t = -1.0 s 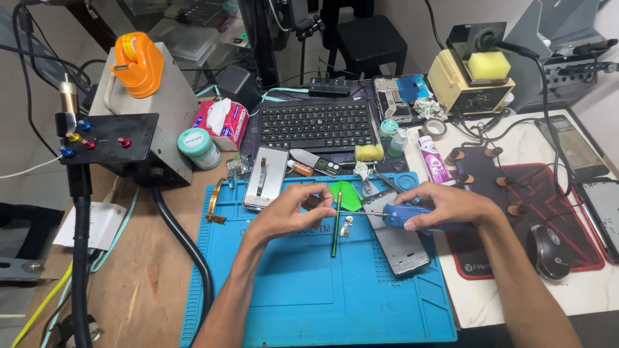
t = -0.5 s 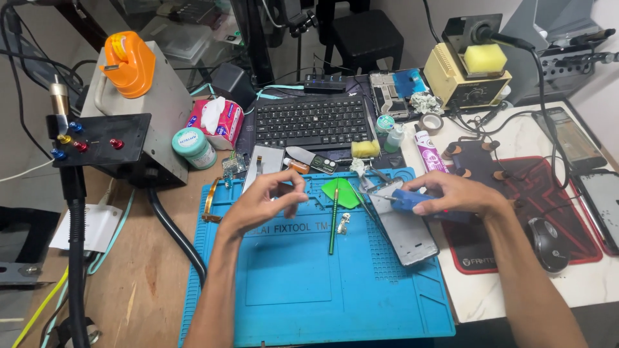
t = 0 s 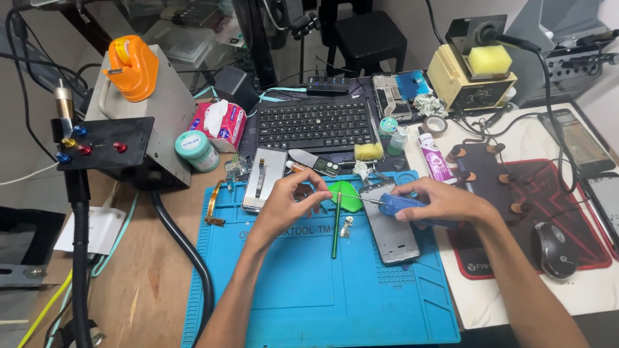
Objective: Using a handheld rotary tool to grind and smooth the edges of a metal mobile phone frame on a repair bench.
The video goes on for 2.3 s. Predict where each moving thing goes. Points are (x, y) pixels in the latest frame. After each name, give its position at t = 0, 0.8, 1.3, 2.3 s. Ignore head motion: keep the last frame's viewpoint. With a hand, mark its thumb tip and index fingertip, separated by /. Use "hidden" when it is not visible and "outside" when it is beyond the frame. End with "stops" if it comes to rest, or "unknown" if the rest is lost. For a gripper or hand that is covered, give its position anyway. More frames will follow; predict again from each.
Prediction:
left hand: (331, 196)/(328, 192) (322, 192)/(328, 191) (321, 192)/(328, 190) (316, 184)/(320, 184)
right hand: (394, 218)/(386, 205) (393, 215)/(384, 202) (391, 215)/(383, 200) (385, 214)/(376, 192)

